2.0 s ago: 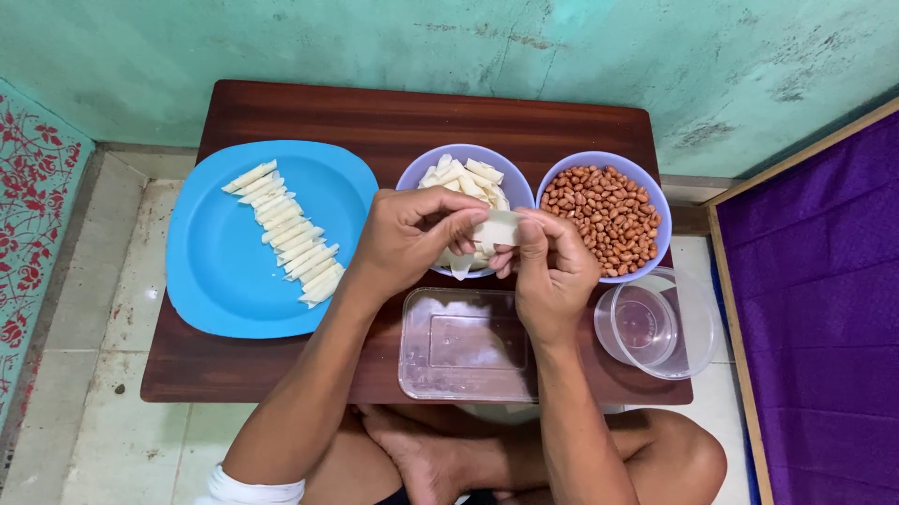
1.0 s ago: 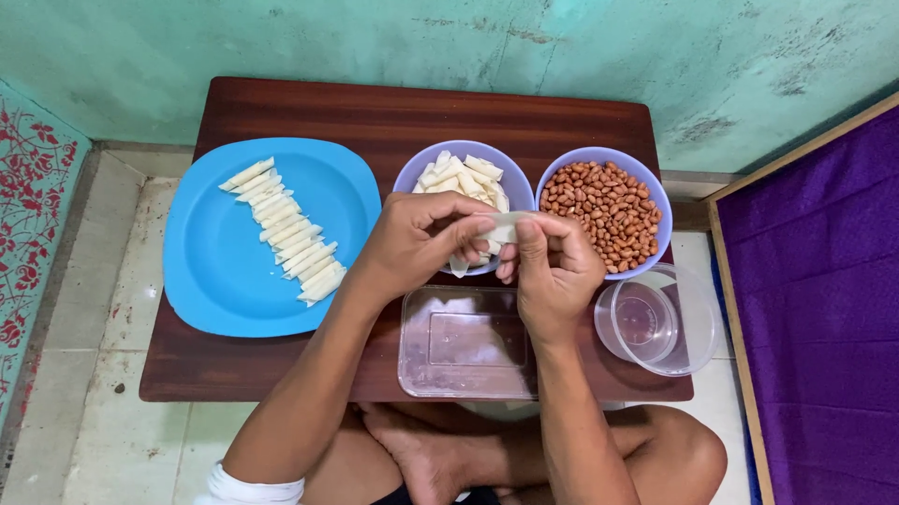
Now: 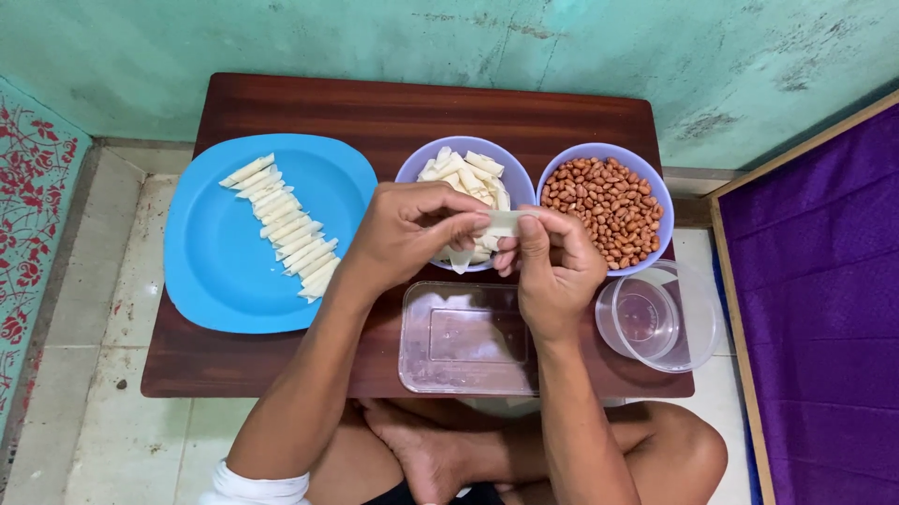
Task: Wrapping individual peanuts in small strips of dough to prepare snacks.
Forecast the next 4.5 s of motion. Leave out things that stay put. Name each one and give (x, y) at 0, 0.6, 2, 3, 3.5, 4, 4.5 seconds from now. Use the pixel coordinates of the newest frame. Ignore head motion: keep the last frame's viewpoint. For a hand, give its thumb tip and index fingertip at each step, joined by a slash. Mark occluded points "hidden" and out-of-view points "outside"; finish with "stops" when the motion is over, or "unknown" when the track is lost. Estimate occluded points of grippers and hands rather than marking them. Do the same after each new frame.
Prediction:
small white dough strip: (503, 223) (486, 267) (507, 332) stops
left hand: (481, 220)/(487, 213) (491, 251)/(497, 230) (555, 272)/(566, 262) (581, 195)/(593, 198) (584, 195)/(598, 201) (583, 207)/(595, 207) (504, 357)/(514, 344)
right hand: (531, 218)/(524, 207) (506, 275)/(512, 265) (639, 264)/(634, 252) (626, 236)/(619, 214) (628, 222)/(617, 213) (635, 226)/(621, 224) (534, 356)/(524, 341)

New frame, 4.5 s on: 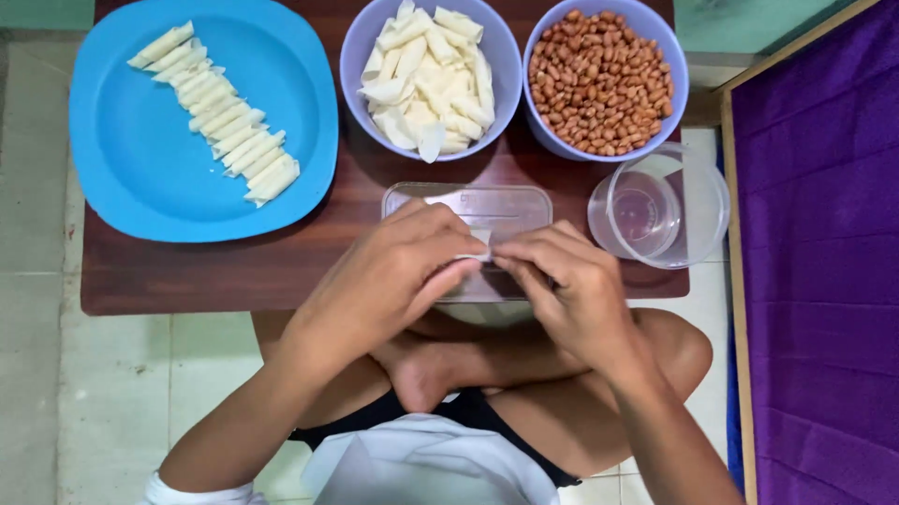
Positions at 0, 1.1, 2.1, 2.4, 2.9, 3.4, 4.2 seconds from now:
left hand: (468, 272)/(482, 256) (452, 254)/(456, 252) (459, 252)/(460, 251) (459, 252)/(456, 257) (461, 245)/(457, 247) stops
right hand: (510, 269)/(498, 252) (473, 251)/(464, 248) (480, 256)/(474, 253) (474, 246)/(471, 246) (481, 246)/(473, 244) (478, 241)/(474, 241) (478, 238)/(479, 240)

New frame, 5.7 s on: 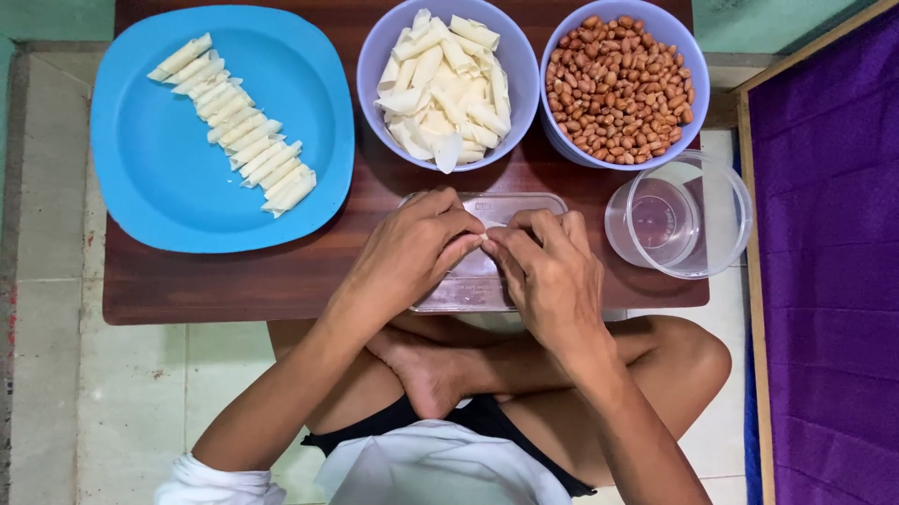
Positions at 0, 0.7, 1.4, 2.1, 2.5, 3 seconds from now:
small white dough strip: (485, 236) (503, 244) (500, 225) (581, 225) (595, 237) (605, 244)
left hand: (476, 239)/(472, 240) (502, 248)/(513, 233) (507, 237)/(493, 231) (580, 230)/(576, 224) (591, 234)/(591, 249) (598, 245)/(607, 251)
right hand: (490, 239)/(493, 237) (512, 236)/(503, 257) (517, 230)/(501, 224) (650, 260)/(651, 250) (641, 256)/(647, 249) (616, 276)/(621, 244)

